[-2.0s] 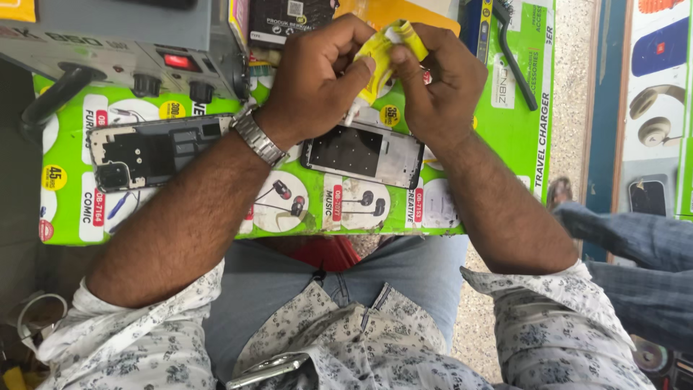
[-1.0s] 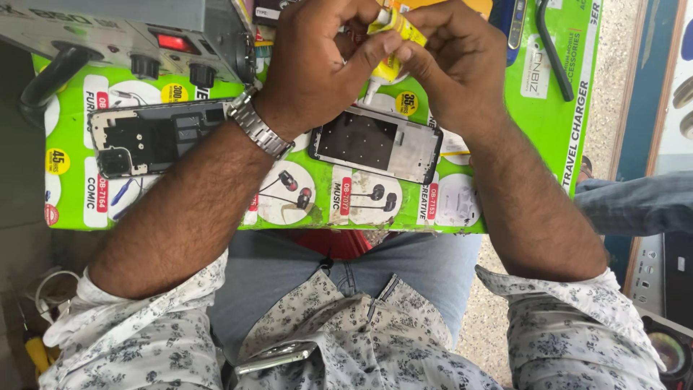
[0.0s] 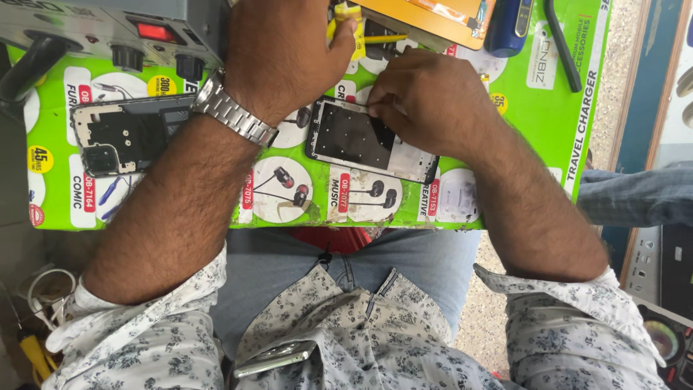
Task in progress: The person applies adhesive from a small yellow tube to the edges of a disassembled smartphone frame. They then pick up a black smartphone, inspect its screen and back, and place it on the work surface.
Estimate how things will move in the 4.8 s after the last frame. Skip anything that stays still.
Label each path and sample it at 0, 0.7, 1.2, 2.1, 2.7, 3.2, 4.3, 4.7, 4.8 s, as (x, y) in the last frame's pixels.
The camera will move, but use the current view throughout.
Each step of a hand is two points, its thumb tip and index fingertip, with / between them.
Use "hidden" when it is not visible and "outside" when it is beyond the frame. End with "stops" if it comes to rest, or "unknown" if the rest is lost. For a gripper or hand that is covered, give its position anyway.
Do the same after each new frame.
black and silver smartphone frame: (374, 141) (371, 99) (376, 122) (357, 115) (366, 119) (370, 120) (382, 127) stops
left hand: (356, 18)/outside (369, 118)/outside (385, 141)/(402, 36) (355, 110)/(361, 11) (372, 123)/(374, 24) (374, 131)/(381, 35) (389, 147)/(397, 54) (394, 155)/(404, 62) (393, 156)/(405, 63)
right hand: (378, 115)/(379, 103) (396, 80)/(395, 75) (395, 88)/(395, 96) (392, 107)/(374, 81) (387, 104)/(375, 86) (387, 99)/(379, 96) (398, 87)/(389, 78) (397, 80)/(391, 81) (398, 80)/(392, 80)

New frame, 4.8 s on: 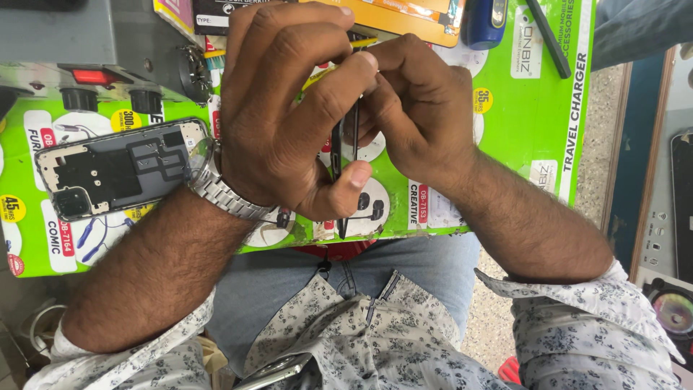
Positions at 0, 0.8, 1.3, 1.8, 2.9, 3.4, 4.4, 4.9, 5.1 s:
black and silver smartphone frame: (346, 139) (349, 140) (350, 142) (349, 145) (345, 145) (338, 155) (315, 125) (335, 127) (342, 133)
left hand: (364, 167)/(368, 61) (362, 169)/(383, 47) (369, 175)/(390, 51) (367, 179)/(388, 53) (353, 149)/(370, 23) (333, 142)/(343, 20) (288, 85)/(280, 43) (300, 92)/(319, 80) (310, 99)/(328, 81)
right hand: (369, 73)/(363, 73) (381, 67)/(374, 62) (385, 61)/(378, 62) (381, 61)/(382, 57) (383, 52)/(369, 56) (388, 53)/(373, 60) (383, 42)/(383, 49) (362, 75)/(372, 69) unknown

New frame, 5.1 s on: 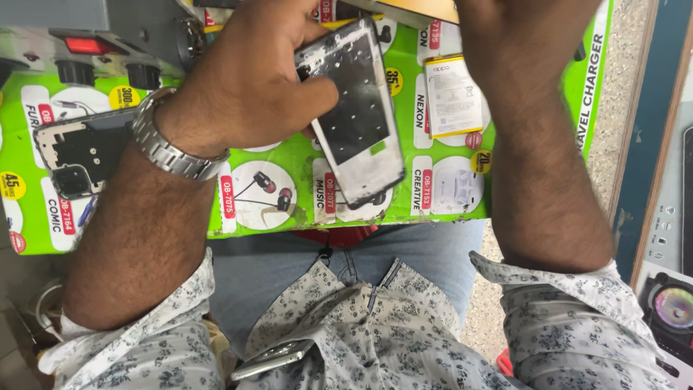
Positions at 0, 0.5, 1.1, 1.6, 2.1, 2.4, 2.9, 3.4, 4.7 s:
yellow adhesive tube: hidden outside outside (376, 5) (392, 15) (394, 9) (391, 8) outside outside
black and silver smartphone frame: (351, 114) (345, 130) (356, 130) stops
left hand: (319, 77)/(338, 57) (331, 86)/(297, 48) (320, 84)/(265, 76) (354, 36)/outside (362, 42)/outside (373, 46)/outside (371, 67)/outside (357, 11)/(346, 1) outside

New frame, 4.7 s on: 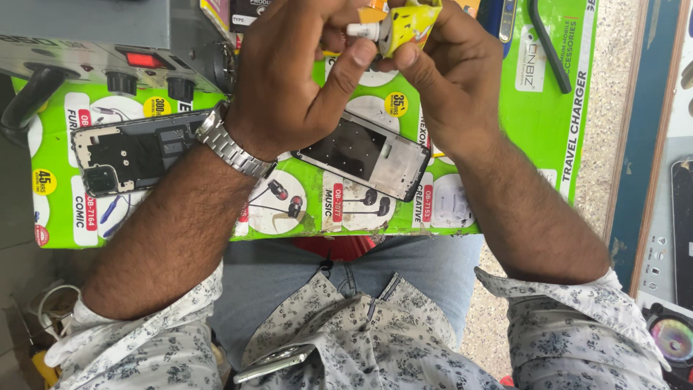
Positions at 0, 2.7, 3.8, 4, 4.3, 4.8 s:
yellow adhesive tube: (403, 27) hidden (376, 109) (369, 118) stops
black and silver smartphone frame: (363, 154) (345, 154) (341, 190) stops
left hand: (351, 43)/(349, 30) (302, 173)/(281, 120) (288, 151)/(308, 155) (289, 157)/(294, 154) stops
right hand: (400, 56)/(393, 18) (413, 56)/(407, 38) (370, 126)/(370, 105) (366, 134)/(368, 116) stops

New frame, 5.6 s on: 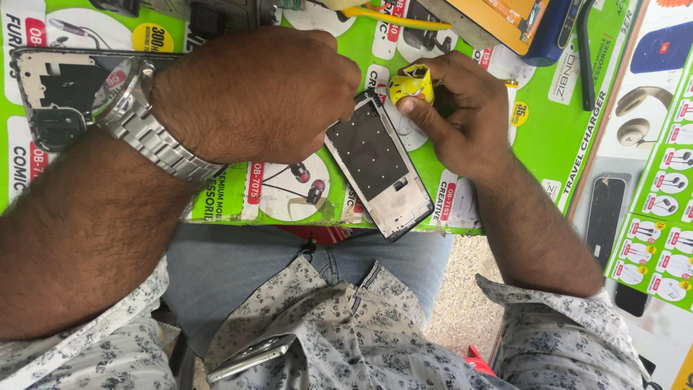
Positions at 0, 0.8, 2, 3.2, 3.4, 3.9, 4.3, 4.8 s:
yellow adhesive tube: (410, 87) (413, 89) (413, 87) (417, 93) (417, 94) (420, 96) (421, 100) (423, 104)
left hand: (310, 130)/(308, 116) (310, 148)/(305, 119) stops
right hand: (401, 102)/(409, 76) (405, 106)/(410, 83) (405, 101)/(409, 78) (409, 108)/(413, 87) (409, 109)/(415, 87) (412, 112)/(418, 86) (413, 115)/(418, 90) (415, 116)/(420, 95)

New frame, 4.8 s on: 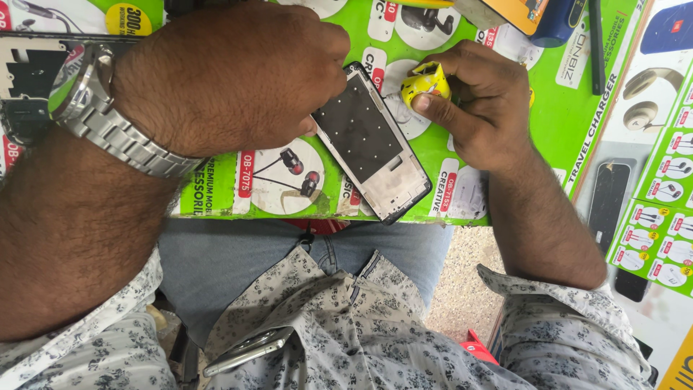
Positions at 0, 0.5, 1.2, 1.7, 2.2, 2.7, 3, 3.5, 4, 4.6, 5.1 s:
yellow adhesive tube: (426, 86) (427, 89) (429, 94) (430, 97) (433, 101) (435, 103) (470, 70) (423, 96) outside (414, 119) (406, 121)
black and silver smartphone frame: (368, 143) (367, 142) (367, 143) (367, 144) (367, 143) (369, 142) (367, 134) (348, 144) (331, 124) (325, 130) (327, 135)
left hand: (306, 133)/(296, 93) (304, 130)/(291, 92) (303, 128)/(293, 92) (301, 129)/(291, 91) (299, 119)/(292, 92) (300, 122)/(289, 92) (299, 107)/(280, 75) (314, 158)/(298, 119) (333, 182)/(315, 140) (327, 209)/(307, 149) (330, 208)/(312, 147)
right hand: (416, 99)/(422, 76) (417, 101)/(424, 88) (420, 105)/(425, 88) (423, 107)/(428, 93) (427, 110)/(433, 96) (430, 113)/(435, 100) (467, 84)/(465, 62) (416, 107)/(421, 90) outside (406, 130)/(415, 113) (397, 133)/(406, 116)

